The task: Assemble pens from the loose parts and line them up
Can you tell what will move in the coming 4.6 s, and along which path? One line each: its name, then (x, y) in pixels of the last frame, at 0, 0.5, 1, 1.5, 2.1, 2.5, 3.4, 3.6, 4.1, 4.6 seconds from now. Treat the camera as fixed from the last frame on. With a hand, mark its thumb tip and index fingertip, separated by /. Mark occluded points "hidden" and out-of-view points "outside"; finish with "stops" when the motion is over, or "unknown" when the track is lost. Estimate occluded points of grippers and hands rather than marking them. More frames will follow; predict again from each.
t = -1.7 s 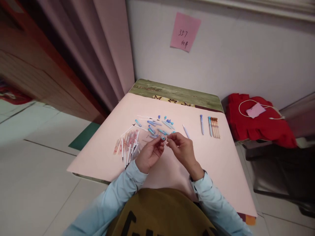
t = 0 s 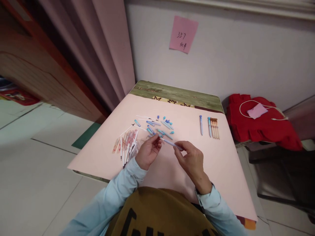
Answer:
lavender pen barrel: (171, 144) (171, 145) (171, 143) (168, 137) (163, 139) (163, 139) (163, 140) (162, 141) (162, 145) (161, 147)
blue pen top section with clip: (160, 136) (157, 136) (158, 137) (158, 134) (153, 133) (149, 129) (153, 131) (153, 132) (155, 133) (154, 135)
left hand: (158, 135)/(158, 135) (156, 135)/(156, 136) (160, 138)/(158, 136) (155, 133)/(155, 131) (153, 132)/(152, 131) (153, 132)/(156, 130) (156, 134)/(158, 133) (158, 135)/(159, 134) (159, 137)/(160, 136) (159, 138)/(159, 140)
right hand: (177, 147)/(176, 146) (177, 148)/(176, 146) (174, 146)/(174, 143) (167, 138)/(171, 138) (165, 143)/(168, 137) (169, 145)/(170, 145) (165, 144)/(166, 145) (165, 145)/(166, 147) (161, 148)/(163, 149) (161, 152)/(163, 153)

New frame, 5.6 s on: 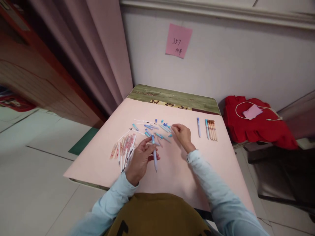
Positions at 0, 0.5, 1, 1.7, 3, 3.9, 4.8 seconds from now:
lavender pen barrel: (155, 159) (153, 160) hidden hidden (150, 159) (160, 153) (206, 126)
blue pen top section with clip: (153, 140) (154, 139) (156, 136) (158, 139) (152, 138) (157, 138) (205, 119)
small blue pen end cap: (165, 125) (166, 125) (162, 127) (162, 132) (152, 131) (156, 132) (206, 115)
left hand: (156, 144)/(153, 137) (157, 144)/(155, 135) (156, 139)/(158, 134) (157, 142)/(159, 138) (153, 139)/(157, 139) (157, 130)/(160, 128) (172, 161)/(174, 157)
right hand: (172, 128)/(172, 127) (169, 124)/(169, 125) (164, 130)/(163, 127) (162, 136)/(163, 131) (162, 132)/(161, 128) (159, 155)/(161, 156) (207, 131)/(207, 130)

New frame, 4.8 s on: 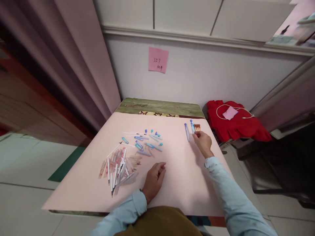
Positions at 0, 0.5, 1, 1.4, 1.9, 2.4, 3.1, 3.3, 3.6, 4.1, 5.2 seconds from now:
lavender pen barrel: (144, 153) (144, 153) (144, 153) (144, 153) (144, 153) (148, 154) (155, 155) (167, 148) (168, 144) (165, 146) (160, 157)
left hand: (165, 171)/(167, 166) (165, 171)/(167, 167) (165, 171)/(168, 168) (165, 172)/(168, 168) (165, 172)/(166, 172) (144, 154)/(147, 155) (151, 157)/(154, 151) (128, 152)/(127, 147) (135, 176)/(135, 174) (136, 180)/(137, 179) (166, 171)/(165, 177)
right hand: (195, 135)/(195, 134) (192, 135)/(191, 135) (191, 136)/(191, 135) (189, 134)/(189, 135) (168, 145)/(167, 146) (167, 146)/(166, 146) (158, 157)/(156, 152) (167, 148)/(167, 146) (172, 147)/(172, 145) (170, 148)/(170, 146) (164, 152)/(164, 153)

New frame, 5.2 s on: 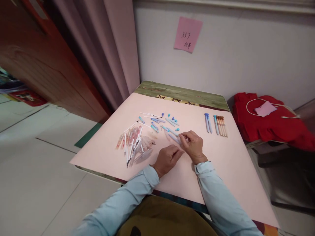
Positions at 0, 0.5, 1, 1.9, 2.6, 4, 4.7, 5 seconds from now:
blue pen top section with clip: (155, 121) (155, 121) (155, 121) (151, 137) (144, 134) (162, 141) (158, 139) (163, 142)
left hand: (183, 152)/(180, 159) (182, 157)/(177, 164) (176, 151)/(175, 155) (146, 136)/(148, 135) (134, 133)/(134, 130) (158, 140)/(158, 139) (151, 139)/(150, 137) (159, 142)/(158, 141)
right hand: (181, 135)/(181, 136) (160, 125)/(160, 127) (161, 122)/(162, 123) (166, 129)/(166, 131) (153, 124)/(154, 126) (164, 128)/(164, 130) (164, 133)/(162, 133) (169, 144)/(165, 140)

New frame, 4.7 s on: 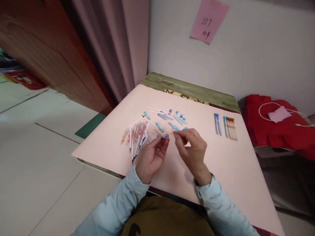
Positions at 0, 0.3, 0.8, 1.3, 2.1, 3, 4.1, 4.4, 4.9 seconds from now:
blue pen top section with clip: (164, 136) (170, 140) (173, 149) (179, 154) (176, 153) (177, 152) (177, 152) (178, 153) (163, 139)
left hand: (160, 137)/(160, 135) (169, 141)/(169, 140) (175, 150)/(175, 149) (179, 154)/(182, 153) (174, 150)/(177, 149) (175, 150)/(179, 150) (176, 150)/(179, 150) (177, 151)/(180, 151) (163, 140)/(165, 139)
right hand: (177, 133)/(174, 132) (182, 145)/(177, 141) (196, 144)/(192, 140) (166, 137)/(164, 136) (164, 139)/(163, 137) (157, 135)/(152, 131) (164, 131)/(162, 132) (167, 131)/(165, 131) (193, 131)/(190, 132)

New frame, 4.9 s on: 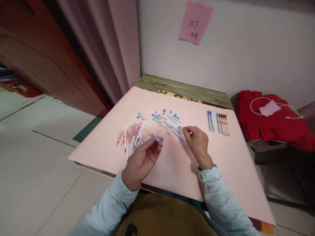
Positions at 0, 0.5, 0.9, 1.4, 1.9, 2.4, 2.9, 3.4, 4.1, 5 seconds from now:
lavender pen barrel: (179, 136) (181, 129) (183, 117) (183, 117) (183, 117) (183, 117) (183, 117) hidden hidden hidden
blue pen top section with clip: (157, 139) (146, 123) (149, 120) (152, 115) (152, 115) (150, 116) (151, 117) (162, 119) (168, 127) (167, 135)
left hand: (155, 139)/(157, 138) (143, 124)/(145, 120) (145, 121)/(147, 118) (150, 115)/(151, 112) (149, 115)/(150, 113) (147, 116)/(148, 113) (148, 117)/(148, 115) (160, 119)/(160, 117) (165, 127)/(164, 126) (168, 133)/(167, 134)
right hand: (185, 129)/(184, 131) (180, 136)/(181, 135) (173, 134)/(174, 136) (179, 124)/(179, 125) (177, 114)/(176, 117) (177, 113)/(176, 114) (177, 114)/(176, 114) (175, 123)/(175, 124) (176, 129)/(173, 132) (181, 137)/(176, 139)

